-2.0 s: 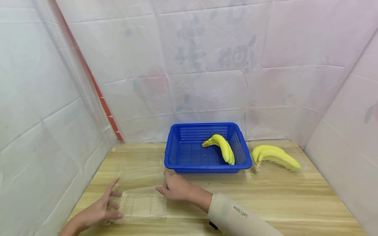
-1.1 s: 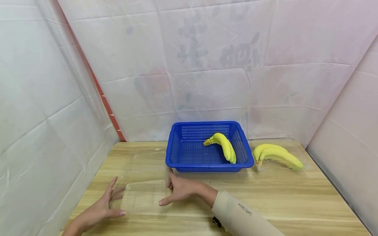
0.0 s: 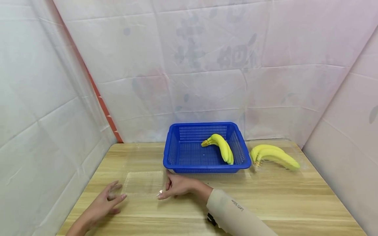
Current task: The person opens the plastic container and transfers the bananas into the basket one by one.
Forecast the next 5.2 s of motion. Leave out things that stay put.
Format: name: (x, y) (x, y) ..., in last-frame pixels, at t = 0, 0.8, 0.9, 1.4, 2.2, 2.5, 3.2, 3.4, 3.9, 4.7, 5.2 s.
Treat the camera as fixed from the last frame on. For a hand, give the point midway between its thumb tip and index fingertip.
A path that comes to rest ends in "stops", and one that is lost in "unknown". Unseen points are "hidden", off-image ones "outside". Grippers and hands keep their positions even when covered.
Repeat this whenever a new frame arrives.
clear plastic clamshell container: (141, 178) (141, 176) (141, 176) (137, 171) stops
left hand: (123, 191) (120, 185) (119, 185) (119, 189) (169, 202) (193, 200) (212, 206) (214, 202) (219, 193) (241, 184) (264, 172)
right hand: (165, 183) (165, 181) (165, 181) (166, 182) (198, 198) (226, 194) (271, 177) (282, 166) (299, 146) (298, 147) (297, 149)

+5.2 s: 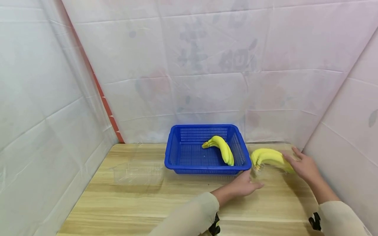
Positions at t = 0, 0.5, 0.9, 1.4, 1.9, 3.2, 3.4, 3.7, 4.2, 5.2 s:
clear plastic clamshell container: (275, 161) (275, 162) (276, 163) (276, 164) (277, 165) (279, 166) (279, 166) (279, 169) (279, 173) (281, 178)
bunch of yellow bananas: (273, 155) (274, 157) (275, 158) (275, 158) (276, 159) (278, 160) (278, 160) (278, 163) (279, 167) (280, 172)
right hand: (297, 151) (297, 153) (299, 153) (300, 154) (301, 154) (303, 157) (303, 157) (304, 159) (306, 164) (308, 171)

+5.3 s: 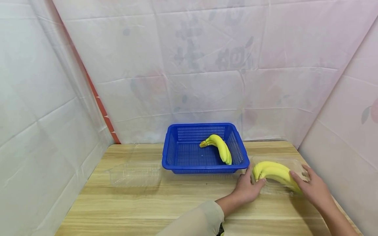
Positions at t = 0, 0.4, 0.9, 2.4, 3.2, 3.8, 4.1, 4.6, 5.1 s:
clear plastic clamshell container: (279, 176) (279, 177) (279, 178) (280, 181) (280, 181) (280, 180) (280, 181) (281, 181) (282, 185)
bunch of yellow bananas: (278, 170) (278, 171) (278, 172) (279, 174) (279, 174) (279, 174) (279, 174) (279, 175) (280, 179)
left hand: (264, 172) (263, 172) (263, 173) (264, 175) (264, 175) (264, 175) (264, 175) (264, 176) (265, 179)

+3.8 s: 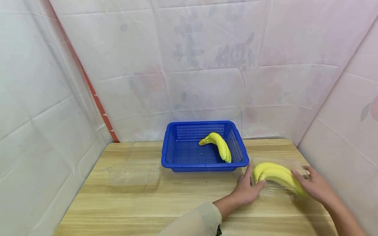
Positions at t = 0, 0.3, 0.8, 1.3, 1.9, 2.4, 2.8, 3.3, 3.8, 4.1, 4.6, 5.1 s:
clear plastic clamshell container: (280, 178) (280, 179) (280, 179) (281, 183) (281, 184) (282, 186) (281, 186) (281, 189) (280, 193) (279, 194) (275, 195) (266, 196)
bunch of yellow bananas: (279, 172) (279, 172) (279, 173) (280, 177) (280, 179) (281, 179) (280, 180) (281, 182) (280, 186) (279, 187) (274, 188) (265, 189)
right hand: (307, 169) (306, 169) (305, 169) (306, 173) (306, 175) (307, 176) (307, 177) (306, 178) (306, 183) (306, 184) (301, 185) (293, 186)

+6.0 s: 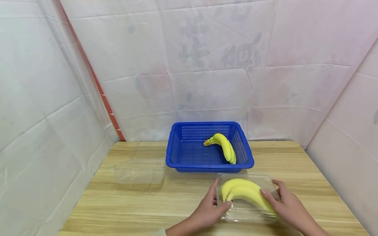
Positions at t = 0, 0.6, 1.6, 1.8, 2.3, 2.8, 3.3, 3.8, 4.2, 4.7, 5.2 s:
left hand: (228, 192) (221, 191) stops
right hand: (273, 186) (265, 185) (265, 184) (265, 184) (266, 184) (267, 185) (272, 196) (274, 200) stops

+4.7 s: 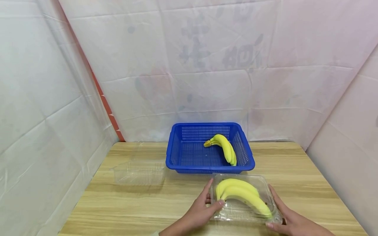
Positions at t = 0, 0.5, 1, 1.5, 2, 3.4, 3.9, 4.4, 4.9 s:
bunch of yellow bananas: (242, 190) (242, 190) (242, 189) (242, 189) (248, 193) stops
left hand: (221, 191) (221, 191) (221, 190) (228, 191) (256, 205) (260, 204) unknown

